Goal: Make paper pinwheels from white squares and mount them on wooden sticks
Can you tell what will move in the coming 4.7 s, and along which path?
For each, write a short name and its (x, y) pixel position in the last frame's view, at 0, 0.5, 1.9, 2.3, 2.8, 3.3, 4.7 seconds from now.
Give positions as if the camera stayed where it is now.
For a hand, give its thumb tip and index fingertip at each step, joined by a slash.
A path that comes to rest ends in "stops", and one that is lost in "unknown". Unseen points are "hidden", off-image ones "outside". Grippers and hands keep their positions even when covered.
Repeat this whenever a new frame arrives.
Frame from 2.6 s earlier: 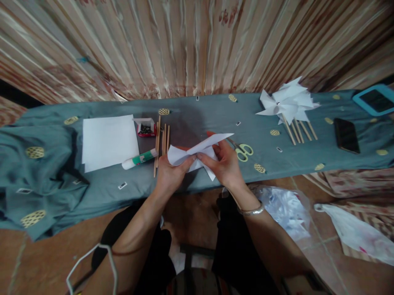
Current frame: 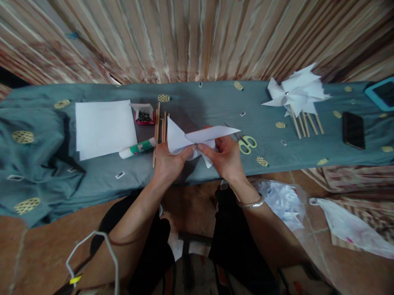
white paper pinwheel: (196, 144) (196, 144) (195, 148) (195, 155) (211, 150) (211, 153) (210, 147)
left hand: (196, 146)/(188, 145) (196, 146)/(189, 145) (195, 154)/(191, 150) (194, 159)/(187, 158) (177, 158)/(177, 144) (132, 148)/(137, 140) (170, 152)/(170, 141)
right hand: (197, 145)/(203, 129) (197, 146)/(202, 135) (197, 152)/(200, 142) (194, 161)/(200, 147) (212, 154)/(219, 143) (213, 157)/(219, 146) (211, 150)/(216, 139)

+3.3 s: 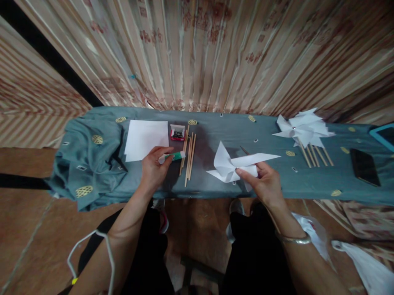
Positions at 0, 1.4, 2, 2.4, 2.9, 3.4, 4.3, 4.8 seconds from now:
white paper pinwheel: (234, 167) (233, 162) (242, 162) (245, 162) (240, 177) (240, 170) (233, 169) (237, 167)
wooden stick: (192, 157) (192, 157) (198, 153) (215, 143) (250, 160) (251, 159) (242, 160) (248, 162)
left hand: (172, 155)/(174, 150) (196, 163)/(196, 154) (196, 152)/(197, 154) (205, 149)/(204, 149) (233, 172)/(226, 172) (233, 177)/(223, 162) (227, 181)/(217, 163) (231, 177)/(223, 172)
right hand: (237, 170)/(240, 162) (235, 164)/(238, 157) (244, 164)/(247, 159) (248, 165)/(249, 161) (256, 179)/(254, 167) (265, 172)/(271, 154) (260, 171)/(265, 153) (264, 170)/(264, 154)

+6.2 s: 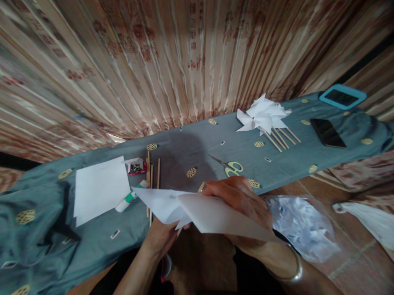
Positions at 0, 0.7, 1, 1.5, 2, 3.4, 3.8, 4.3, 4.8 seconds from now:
white paper pinwheel: (190, 208) (190, 208) (190, 208) (190, 202) (202, 181) (189, 198) (191, 196) (195, 194) (197, 191)
wooden stick: (188, 213) (189, 210) (189, 210) (186, 214) (180, 220) (188, 253) (184, 246) (181, 230) (183, 220)
left hand: (188, 218)/(185, 206) (186, 218)/(182, 211) (188, 218)/(185, 205) (189, 211)/(182, 207) (187, 209)/(186, 217) (195, 232)/(192, 226) (193, 229)/(190, 225) (188, 227)/(186, 222) (189, 221)/(186, 221)
right hand: (206, 209)/(205, 189) (208, 210)/(206, 189) (205, 212)/(205, 190) (212, 196)/(209, 183) (203, 183)/(204, 174) (191, 202)/(192, 192) (192, 200)/(195, 191) (196, 197)/(200, 189) (197, 194)/(201, 186)

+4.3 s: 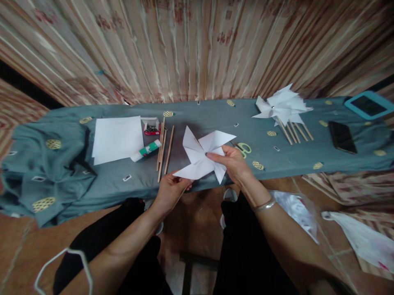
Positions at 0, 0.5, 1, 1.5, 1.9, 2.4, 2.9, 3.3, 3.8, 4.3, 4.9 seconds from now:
white paper pinwheel: (205, 154) (209, 150) (209, 163) (199, 169) (205, 170) (213, 163) (212, 170) (217, 165) (218, 164) (217, 155) (211, 161)
wooden stick: (187, 182) (190, 174) (166, 152) (180, 148) (201, 156) (205, 154) (196, 154) (213, 157) (215, 157) (199, 168) (194, 177)
left hand: (194, 180)/(191, 178) (195, 175)/(192, 176) (170, 150)/(167, 150) (183, 153)/(180, 152) (199, 166)/(193, 166) (196, 166)/(193, 166) (192, 164)/(190, 161) (197, 171)/(198, 164) (198, 172)/(197, 165) (199, 171)/(199, 170) (196, 181)/(194, 180)
right hand: (206, 155)/(210, 152) (209, 151)/(213, 148) (222, 168)/(215, 162) (213, 172)/(208, 162) (226, 168)/(215, 158) (237, 162)/(225, 153) (234, 168)/(220, 162) (231, 169)/(232, 154) (232, 168)/(232, 154) (227, 156)/(225, 157) (214, 162)/(214, 158)

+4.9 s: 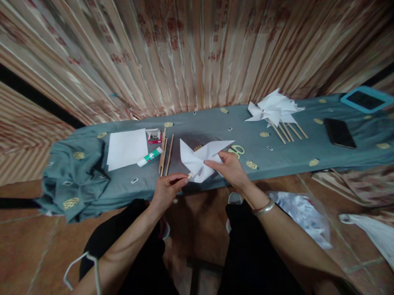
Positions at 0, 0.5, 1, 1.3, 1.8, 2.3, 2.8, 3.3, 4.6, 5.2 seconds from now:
white paper pinwheel: (203, 161) (201, 164) (201, 166) (202, 165) (202, 166) (203, 165) (200, 168) stops
wooden stick: (189, 176) (186, 181) (177, 202) (176, 200) (177, 203) (178, 207) (185, 214) (192, 206) (196, 204) (196, 204)
left hand: (190, 180)/(190, 179) (189, 184)/(188, 184) (193, 187)/(188, 189) (191, 185)/(189, 186) (192, 186)/(191, 187) (189, 192)/(191, 186) (193, 199)/(193, 201) (195, 195)/(197, 188) (197, 197)/(201, 195) (197, 196)/(202, 194)
right hand: (204, 163)/(206, 160) (203, 165)/(204, 163) (202, 167)/(204, 164) (203, 166)/(204, 163) (203, 165)/(204, 164) (204, 165)/(205, 162) (200, 169)/(201, 165) stops

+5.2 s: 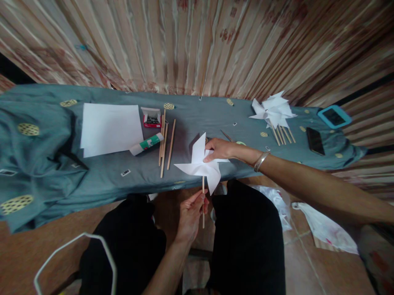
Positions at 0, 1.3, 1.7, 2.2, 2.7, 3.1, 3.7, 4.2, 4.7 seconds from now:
white paper pinwheel: (203, 161) (203, 164) (203, 163) (207, 163) (230, 160) (247, 186) (255, 171) (252, 166) (241, 157)
wooden stick: (203, 202) (203, 202) (202, 201) (201, 201) (182, 177) (229, 151) (226, 157) (234, 155) (208, 175)
left hand: (207, 194)/(208, 190) (207, 193)/(207, 191) (207, 192)/(207, 191) (206, 191)/(205, 189) (186, 185)/(184, 180) (216, 159)/(215, 155) (215, 170)/(209, 185) (218, 173)/(203, 191) (209, 175)/(209, 184)
right hand: (205, 162)/(207, 161) (205, 164)/(210, 159) (205, 163)/(208, 160) (209, 164)/(206, 161) (234, 162)/(234, 157) (260, 184)/(246, 174) (266, 170)/(259, 157) (266, 162)/(262, 154) (253, 157)/(251, 157)

